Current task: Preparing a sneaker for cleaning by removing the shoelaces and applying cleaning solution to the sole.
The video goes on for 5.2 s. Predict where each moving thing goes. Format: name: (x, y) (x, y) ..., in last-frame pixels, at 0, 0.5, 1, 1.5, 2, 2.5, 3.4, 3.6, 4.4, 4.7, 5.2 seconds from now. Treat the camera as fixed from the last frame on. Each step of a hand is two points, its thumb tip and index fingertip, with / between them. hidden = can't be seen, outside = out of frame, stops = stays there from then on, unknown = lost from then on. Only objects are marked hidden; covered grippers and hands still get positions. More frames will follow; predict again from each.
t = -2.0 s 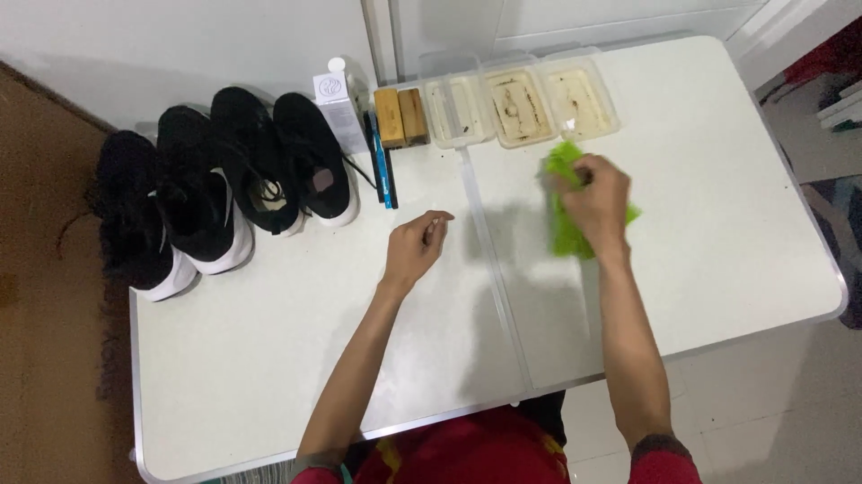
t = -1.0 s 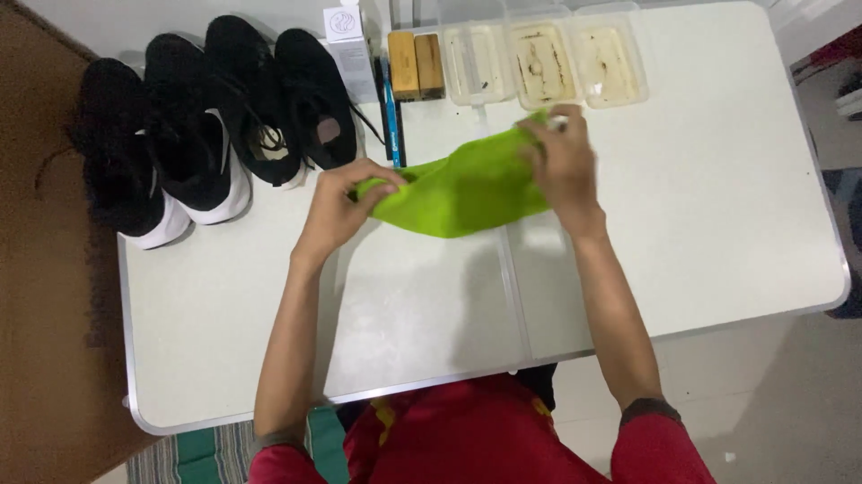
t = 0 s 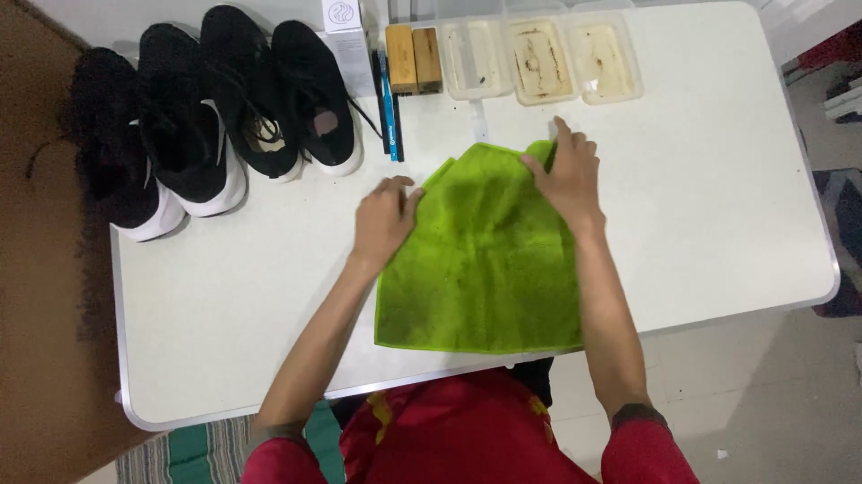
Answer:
green cloth: (478, 255) (458, 247) (461, 243) (461, 260) stops
black sneaker with white swoosh and sole: (189, 121) (189, 121) (189, 121) (189, 121) (189, 121) (189, 121) (142, 97) (160, 82) (449, 177) (441, 198) (453, 200)
black shoelace: hidden hidden hidden hidden hidden hidden hidden hidden (435, 167) (435, 167) (454, 188)
left hand: (423, 193)/(414, 187) (355, 210)/(348, 172) (443, 262)/(423, 211) (414, 237)/(405, 208) (354, 153)/(339, 120) (252, 166)/(213, 131) (187, 127)/(164, 156) (179, 133)/(162, 156) (478, 268)/(468, 237) (427, 192)/(417, 179) (457, 213)/(448, 167)
right hand: (522, 155)/(555, 121) (505, 145)/(504, 127) (480, 157)/(497, 123) (490, 219)/(504, 170) (497, 233)/(511, 189) (406, 201)/(395, 166) (366, 238)/(351, 225) (367, 234)/(354, 226) (486, 143)/(472, 135) (463, 156)/(464, 142) (463, 206)/(451, 214)

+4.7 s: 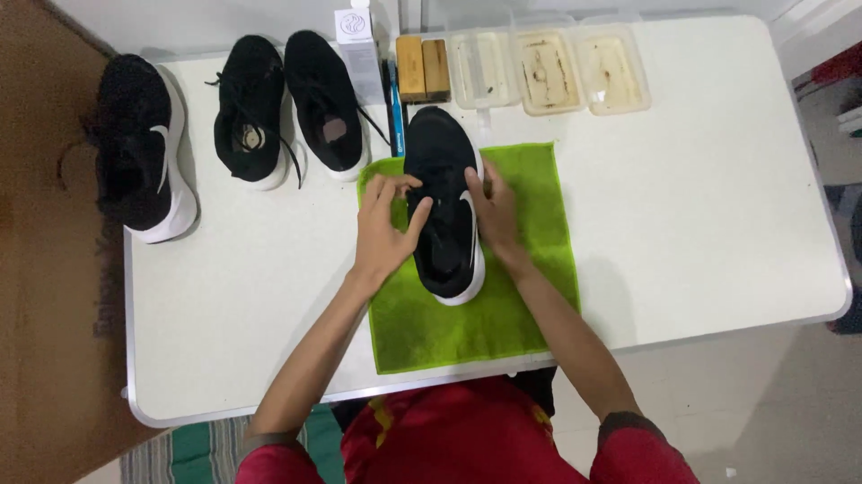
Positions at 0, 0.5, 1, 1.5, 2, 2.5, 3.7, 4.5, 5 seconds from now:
black shoelace: (434, 183) (453, 196) (486, 185) (447, 192) (451, 194) (464, 208) (464, 201) (462, 198) (448, 196)
left hand: (429, 199)/(419, 186) (458, 220)/(450, 174) (450, 221)/(445, 162) (446, 209)/(457, 174) (381, 159)/(404, 139) (403, 186)/(401, 180) (439, 209)/(435, 204) stops
right hand: (465, 164)/(467, 150) (464, 213)/(451, 221) (521, 149)/(527, 170) (447, 219)/(433, 162) (493, 205)/(471, 133) (544, 126)/(554, 98) (476, 179)/(479, 193) (486, 177)/(483, 180) (459, 198)/(455, 200)

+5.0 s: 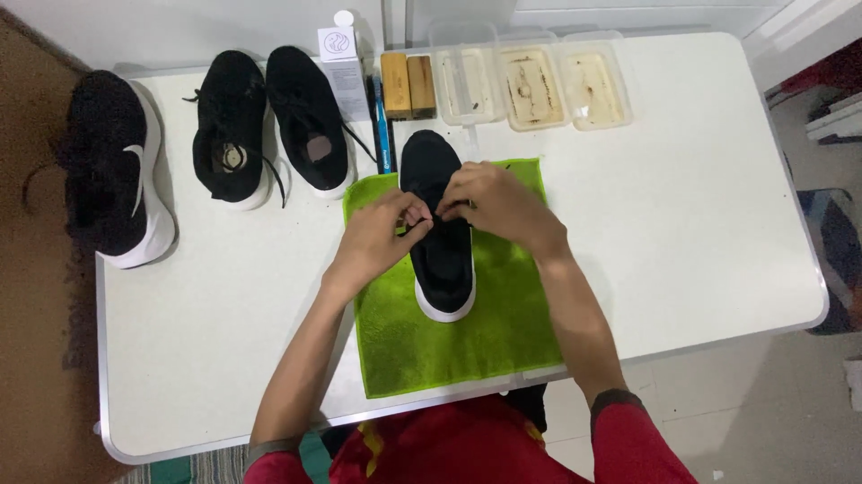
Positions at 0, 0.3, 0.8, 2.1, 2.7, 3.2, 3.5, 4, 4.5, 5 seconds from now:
black shoelace: (439, 214) (444, 212) (458, 210) (444, 218) (443, 214) (429, 209) (434, 208) (445, 210) (423, 210) (430, 210)
left hand: (431, 225)/(426, 220) (432, 226)/(428, 220) (429, 225)/(426, 219) (442, 228)/(440, 228) (444, 228)/(443, 200) (413, 205)/(418, 200) (411, 194)/(414, 177) (435, 217)/(433, 220) (375, 179)/(390, 188) (430, 216)/(424, 216)
right hand: (450, 213)/(445, 215) (470, 203)/(451, 209) (470, 191)/(469, 182) (444, 244)/(438, 215) (443, 242)/(433, 208) (454, 237)/(431, 198) (456, 245)/(434, 192) (452, 246)/(433, 191) (458, 244)/(438, 201) (459, 246)/(441, 196)

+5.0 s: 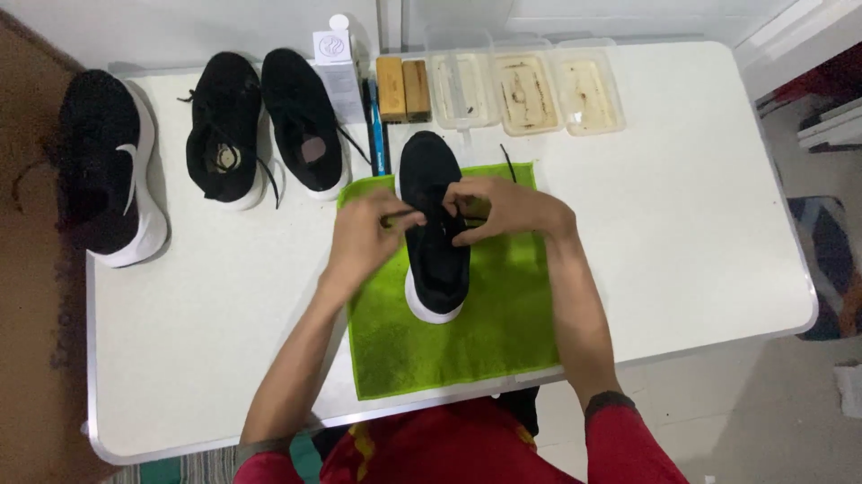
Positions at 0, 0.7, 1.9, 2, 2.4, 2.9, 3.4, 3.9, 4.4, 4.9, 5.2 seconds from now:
black shoelace: (423, 212) (425, 215) (428, 215) (428, 212) (436, 213) (431, 212) (434, 214) (426, 214) (437, 215) (431, 214) (455, 215)
right hand: (451, 248)/(434, 199) (451, 248)/(433, 206) (442, 212)/(438, 211) (448, 206)/(428, 204) (463, 199)/(454, 202) (442, 205)/(437, 203) (453, 199)/(450, 189) (434, 203)/(436, 206) (466, 190)/(466, 196) (445, 193)/(439, 202) (483, 174)/(492, 177)

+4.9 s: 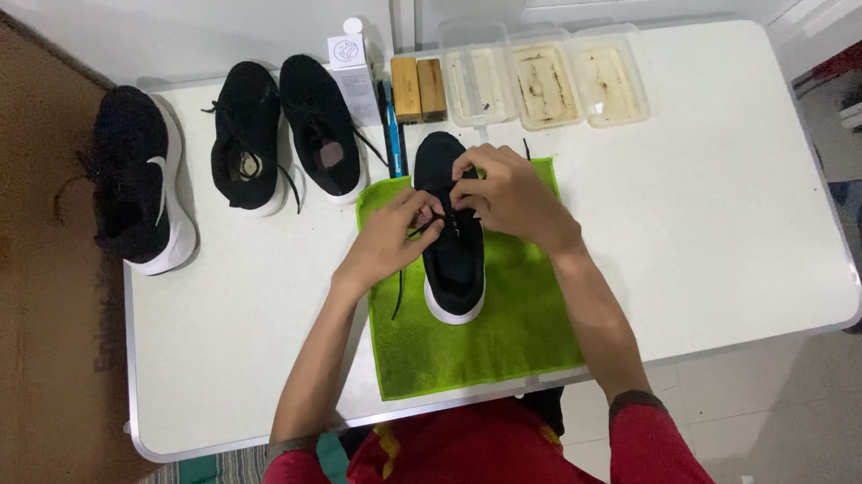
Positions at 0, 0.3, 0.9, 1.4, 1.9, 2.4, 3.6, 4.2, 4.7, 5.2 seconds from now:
black shoelace: (450, 212) (474, 213) (446, 213) (463, 213) (462, 209) (443, 212) (455, 212) (461, 210) (453, 204) (458, 210)
left hand: (440, 225)/(440, 210) (442, 225)/(441, 213) (438, 222)/(437, 210) (440, 221)/(442, 210) (438, 221)/(440, 209) (432, 223)/(434, 197) (427, 224)/(419, 218) (453, 219)/(450, 219) (422, 205)/(427, 216) (459, 221)/(447, 217)
right hand: (464, 191)/(458, 200) (502, 170)/(511, 173) (461, 200)/(460, 208) (503, 185)/(499, 191) (478, 192)/(477, 185) (455, 208)/(448, 207) (486, 191)/(478, 207) (478, 224)/(473, 231) (501, 227)/(476, 240) (500, 256)/(468, 232)

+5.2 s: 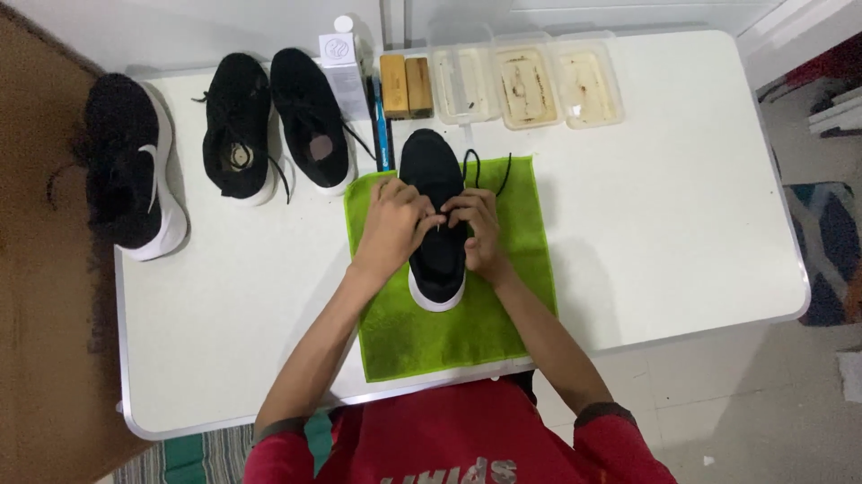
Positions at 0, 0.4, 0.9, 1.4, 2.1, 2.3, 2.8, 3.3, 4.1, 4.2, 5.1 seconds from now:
black shoelace: (438, 208) (426, 197) (441, 204) (417, 199) (434, 201) (436, 202) (400, 202) (408, 205) (426, 195) (436, 191) (427, 192)
left hand: (439, 218)/(428, 214) (412, 192)/(415, 198) (443, 219)/(440, 205) (394, 185)/(402, 194) (442, 218)/(438, 212) (446, 218)/(440, 219) (381, 197)/(378, 202) (419, 215)/(416, 200) (417, 221)/(410, 185) (413, 220)/(408, 185) (409, 219)/(421, 190)
right hand: (474, 251)/(447, 228) (478, 254)/(453, 232) (480, 245)/(454, 231) (481, 245)/(458, 231) (466, 233)/(456, 230) (464, 229)/(454, 231) (465, 224)/(462, 232) (450, 222)/(433, 207) (431, 185)/(432, 189) (456, 171)/(454, 177) (432, 188)/(435, 191)

